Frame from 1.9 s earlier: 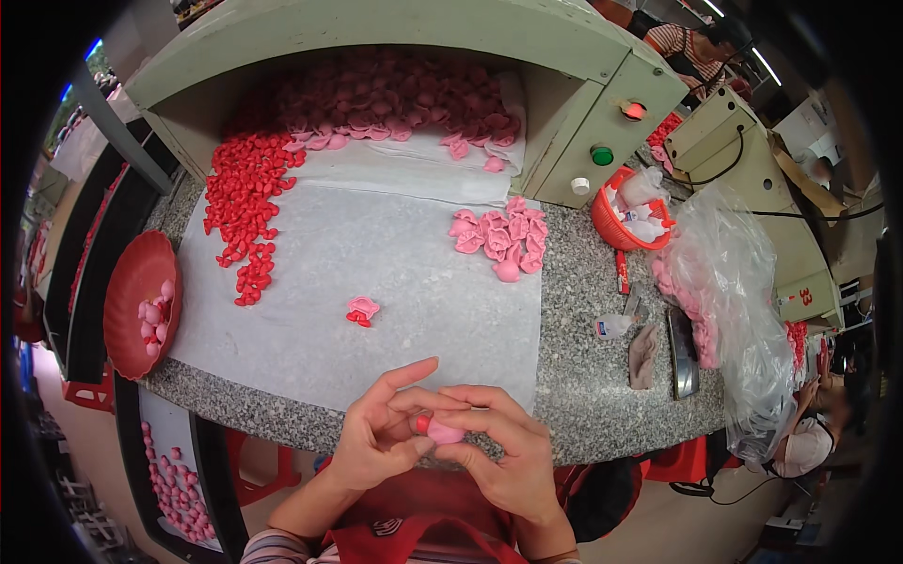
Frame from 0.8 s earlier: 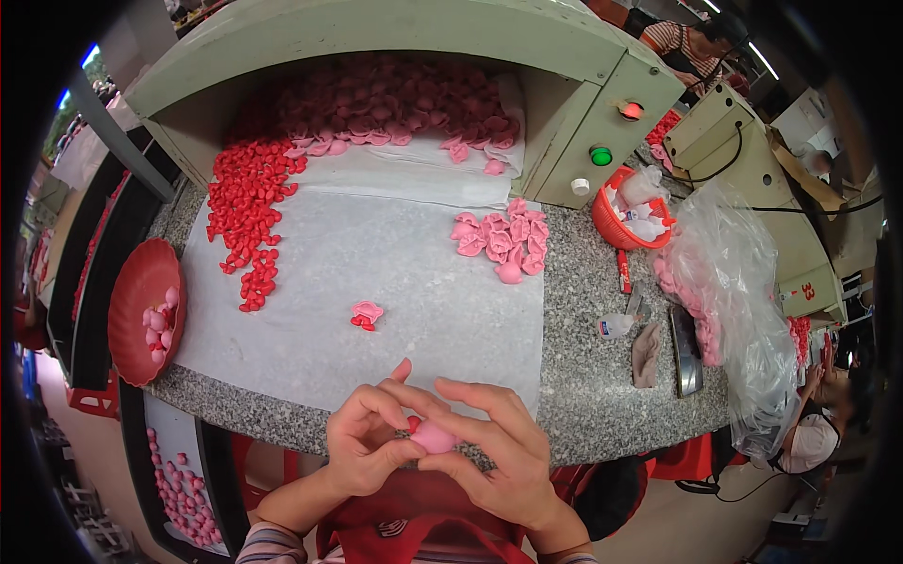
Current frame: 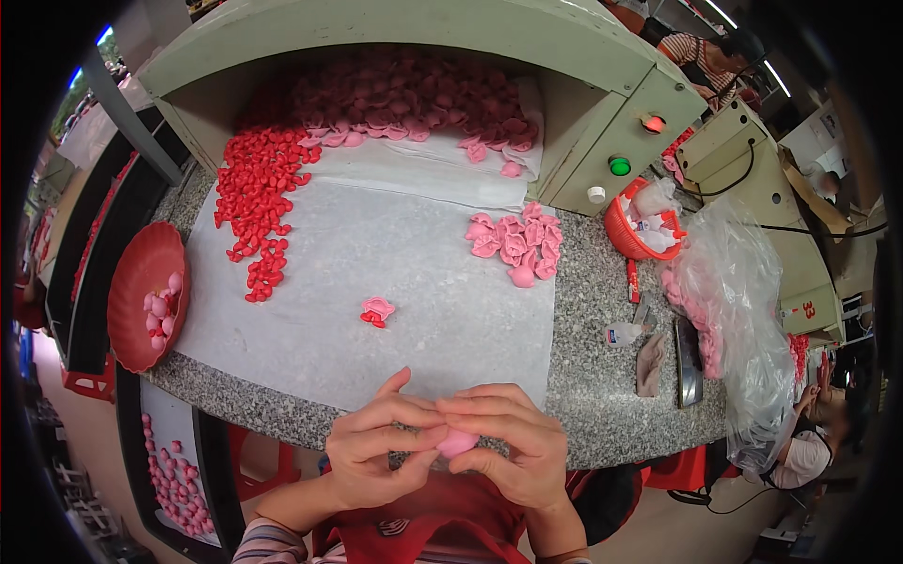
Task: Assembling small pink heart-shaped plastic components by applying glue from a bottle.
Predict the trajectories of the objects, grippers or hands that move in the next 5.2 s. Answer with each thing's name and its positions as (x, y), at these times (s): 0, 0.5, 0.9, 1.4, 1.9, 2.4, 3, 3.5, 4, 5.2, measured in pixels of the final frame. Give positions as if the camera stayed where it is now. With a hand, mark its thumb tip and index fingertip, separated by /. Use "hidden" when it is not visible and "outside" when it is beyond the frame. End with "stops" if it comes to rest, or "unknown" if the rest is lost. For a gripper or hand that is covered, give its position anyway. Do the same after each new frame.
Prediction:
pink plastic toy body with red feet: (457, 441) (447, 432) (442, 430) (450, 433) (449, 437) (442, 428) (455, 410) (446, 417) (443, 412) (438, 419)
left hand: (431, 450)/(442, 438) (433, 437)/(436, 414) (423, 443)/(432, 404) (436, 448)/(444, 417) (455, 458)/(455, 412) (448, 443)/(450, 406) (429, 411)/(458, 387) (438, 434)/(446, 400) (438, 427)/(447, 393) (425, 427)/(442, 409)
right hand: (447, 465)/(450, 419) (443, 452)/(451, 405) (453, 449)/(469, 422) (464, 447)/(476, 428) (464, 441)/(477, 429) (454, 428)/(466, 423) (458, 426)/(475, 400) (454, 435)/(462, 416) (455, 425)/(459, 407) (401, 418)/(422, 375)

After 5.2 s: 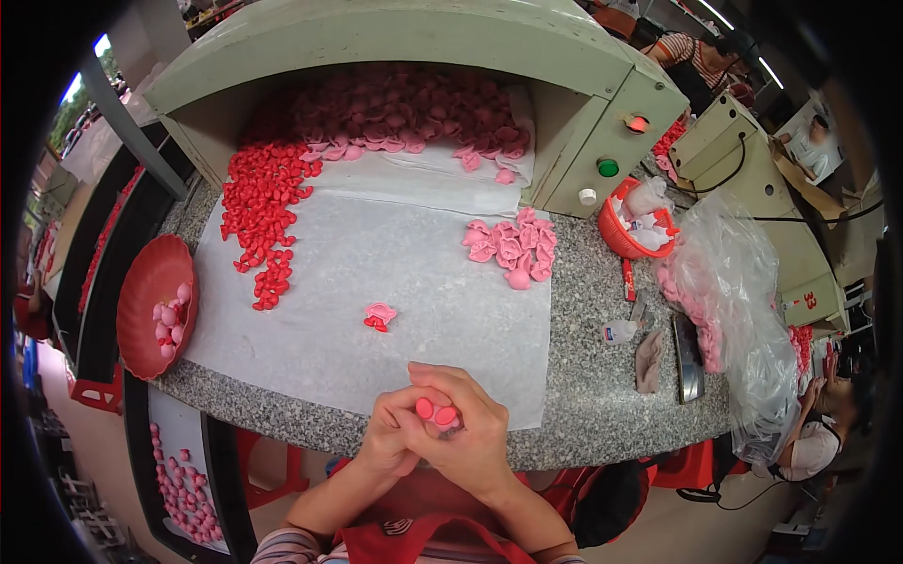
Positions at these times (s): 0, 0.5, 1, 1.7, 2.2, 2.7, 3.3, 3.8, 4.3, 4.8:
pink plastic toy body with red feet: (437, 415) (411, 413) (415, 412) (419, 409) (417, 405) (420, 403) (477, 402) (431, 383) (441, 391) (449, 395)
grey-brown wiping cloth: (649, 361) (649, 361) (649, 361) (649, 361) (649, 361) (649, 361) (610, 374) (572, 329) (572, 317) (572, 317)
left hand: (425, 422)/(441, 405) (397, 429)/(409, 414) (412, 429)/(414, 417) (408, 422)/(423, 417) (403, 420)/(417, 403) (401, 416)/(418, 400) (462, 413)/(472, 402) (406, 373)/(435, 364) (415, 379)/(449, 371) (442, 405)/(452, 369)
right hand: (402, 414)/(421, 372) (416, 432)/(438, 415) (426, 431)/(444, 419) (427, 427)/(445, 416) (421, 423)/(440, 418) (429, 418)/(447, 413) (610, 394)/(618, 384) (556, 372)/(566, 358) (451, 406)/(460, 388) (487, 398)/(477, 388)

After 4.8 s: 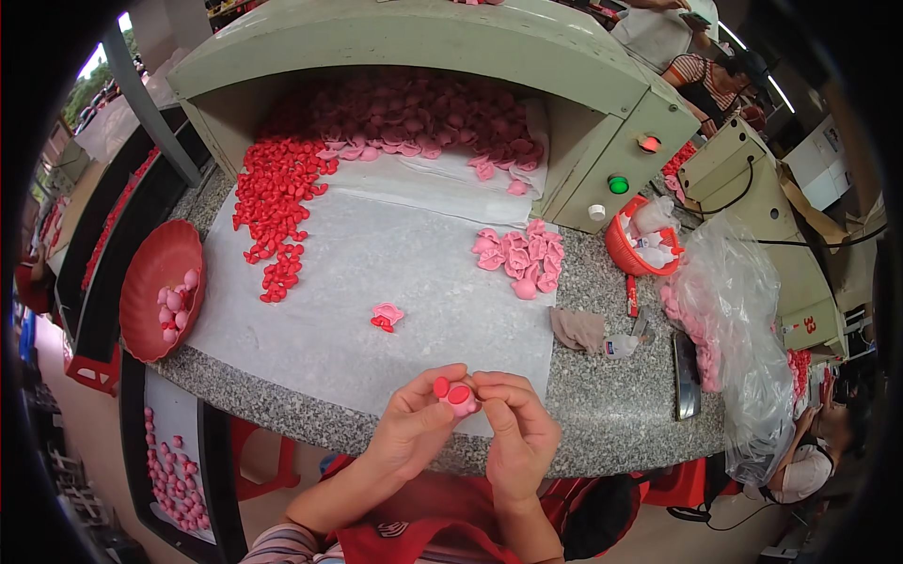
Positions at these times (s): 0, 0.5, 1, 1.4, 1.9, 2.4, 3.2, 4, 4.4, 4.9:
pink plastic toy body with red feet: (456, 396) (459, 399) (457, 399) (166, 277) (177, 274) stops
pink half shell with red feet: (387, 316) (387, 316) (387, 316) (387, 316) (385, 320) (446, 382) (473, 398) stops
small glue bottle: (621, 345) (621, 345) (621, 345) (621, 345) (621, 345) (621, 345) (527, 483) (514, 482) stops
left hand: (446, 407)/(458, 372) (468, 416)/(454, 371) (463, 415)/(454, 377) (179, 274)/(167, 266) (379, 303)/(376, 293) (430, 366)/(442, 363) (446, 406)/(465, 371) (446, 410)/(465, 373) unknown
right hand: (490, 402)/(482, 391) (482, 409)/(475, 386) (474, 408)/(469, 382) (470, 391)/(467, 377) (470, 409)/(469, 395) (624, 353)/(647, 343) (503, 481)/(538, 461) (491, 477)/(512, 458) stops

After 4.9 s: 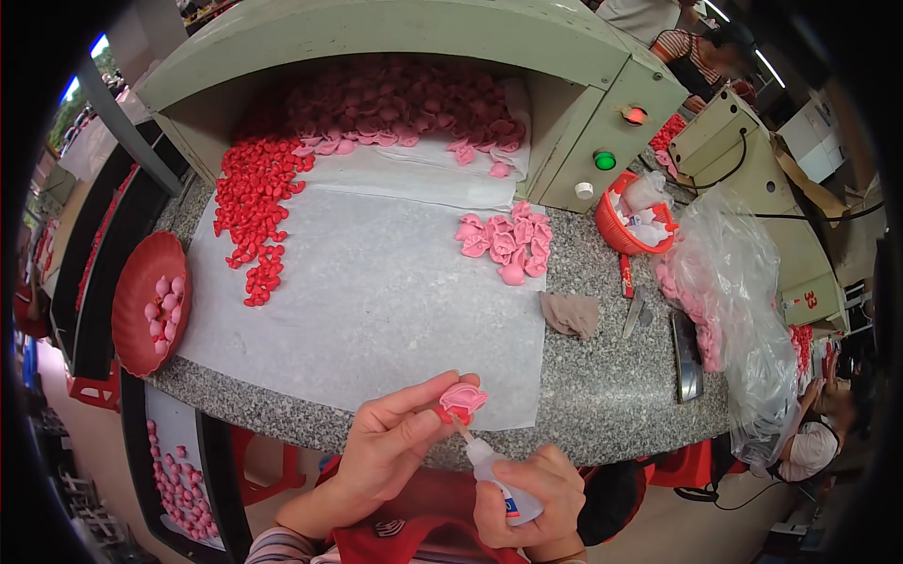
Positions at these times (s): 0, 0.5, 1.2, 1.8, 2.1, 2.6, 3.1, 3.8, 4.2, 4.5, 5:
pink half shell with red feet: (457, 402) (458, 404) (452, 401) hidden hidden hidden (437, 391) stops
small glue bottle: (505, 482) (510, 477) (523, 472) (524, 471) (524, 471) (517, 473) (506, 478) (506, 481) (507, 488) stops
right hand: (479, 476)/(500, 461) (486, 471)/(507, 454) (499, 464)/(520, 450) unknown

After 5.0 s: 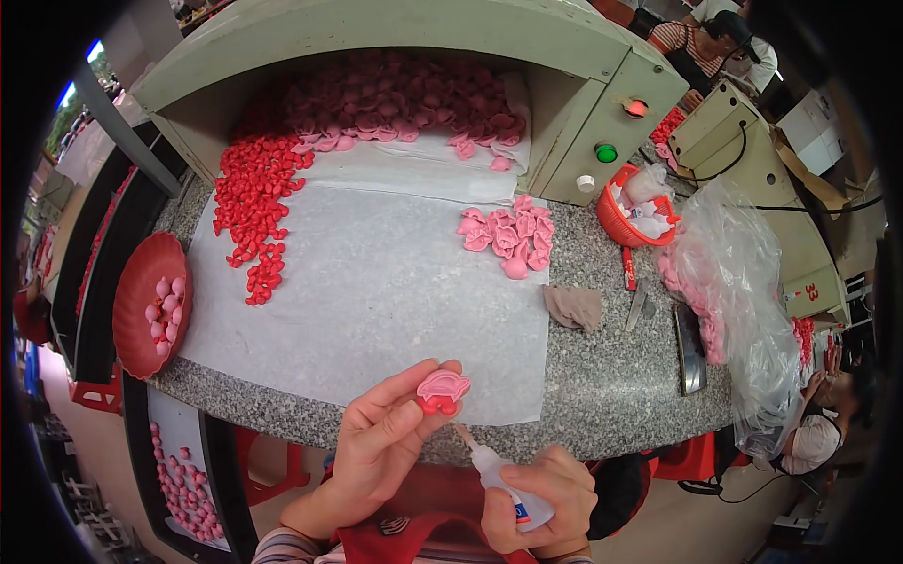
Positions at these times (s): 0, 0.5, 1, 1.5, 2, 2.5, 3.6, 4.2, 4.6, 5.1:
pink half shell with red feet: (442, 391) (444, 393) (447, 396) (450, 399) (442, 396) (434, 393) (476, 420) (489, 448) (496, 470) (456, 403)
small glue bottle: (512, 489) (505, 488) (504, 488) (499, 489) (497, 488) (572, 435) (626, 338) stops
grey-brown wiping cloth: (573, 307) (573, 307) (573, 307) (573, 307) (573, 307) (573, 307) (472, 375) (472, 405) (467, 425) (541, 353)
right hand: (487, 483)/(507, 466) (484, 479)/(501, 463) (485, 480)/(501, 464) (479, 483)/(494, 464) (478, 480)/(493, 462) (548, 429)/(579, 400) (519, 381)/(494, 367) (508, 422)/(486, 422) (505, 439)/(491, 446) (555, 295)/(555, 261)

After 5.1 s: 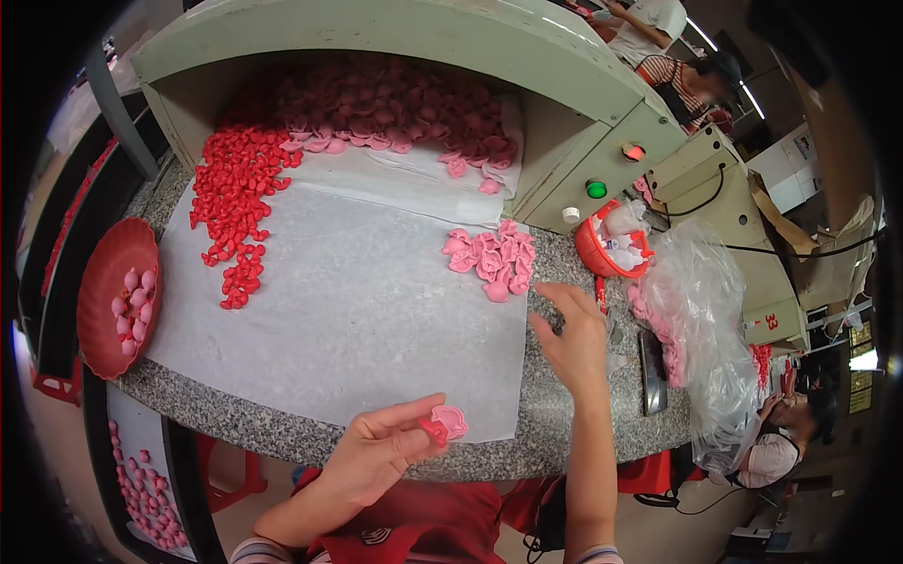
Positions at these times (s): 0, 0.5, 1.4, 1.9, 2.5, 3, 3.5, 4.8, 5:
pink half shell with red feet: (444, 423) (405, 397) (452, 435) (455, 437) (460, 441) (459, 442) (461, 443) (455, 446) (455, 453)
grey-brown wiping cloth: (536, 372) (582, 320) stops
plain pink half shell: hidden (479, 360) (468, 440) (468, 445) (469, 448) (467, 449) (467, 450) (459, 451) (459, 458)
left hand: (420, 436)/(438, 401) (375, 406)/(391, 368) (444, 460)/(449, 415) (445, 462)/(456, 425) (444, 462)/(459, 428) (442, 461)/(459, 433) (446, 460)/(462, 438) (443, 462)/(456, 437) (438, 466)/(452, 441)
right hand: (537, 321)/(540, 289) (476, 369)/(489, 353) (459, 457)/(482, 434) (457, 456)/(478, 440) (459, 459)/(479, 445) (453, 458)/(473, 452) (450, 458)/(471, 460) (448, 460)/(470, 461) (451, 473)/(481, 441)

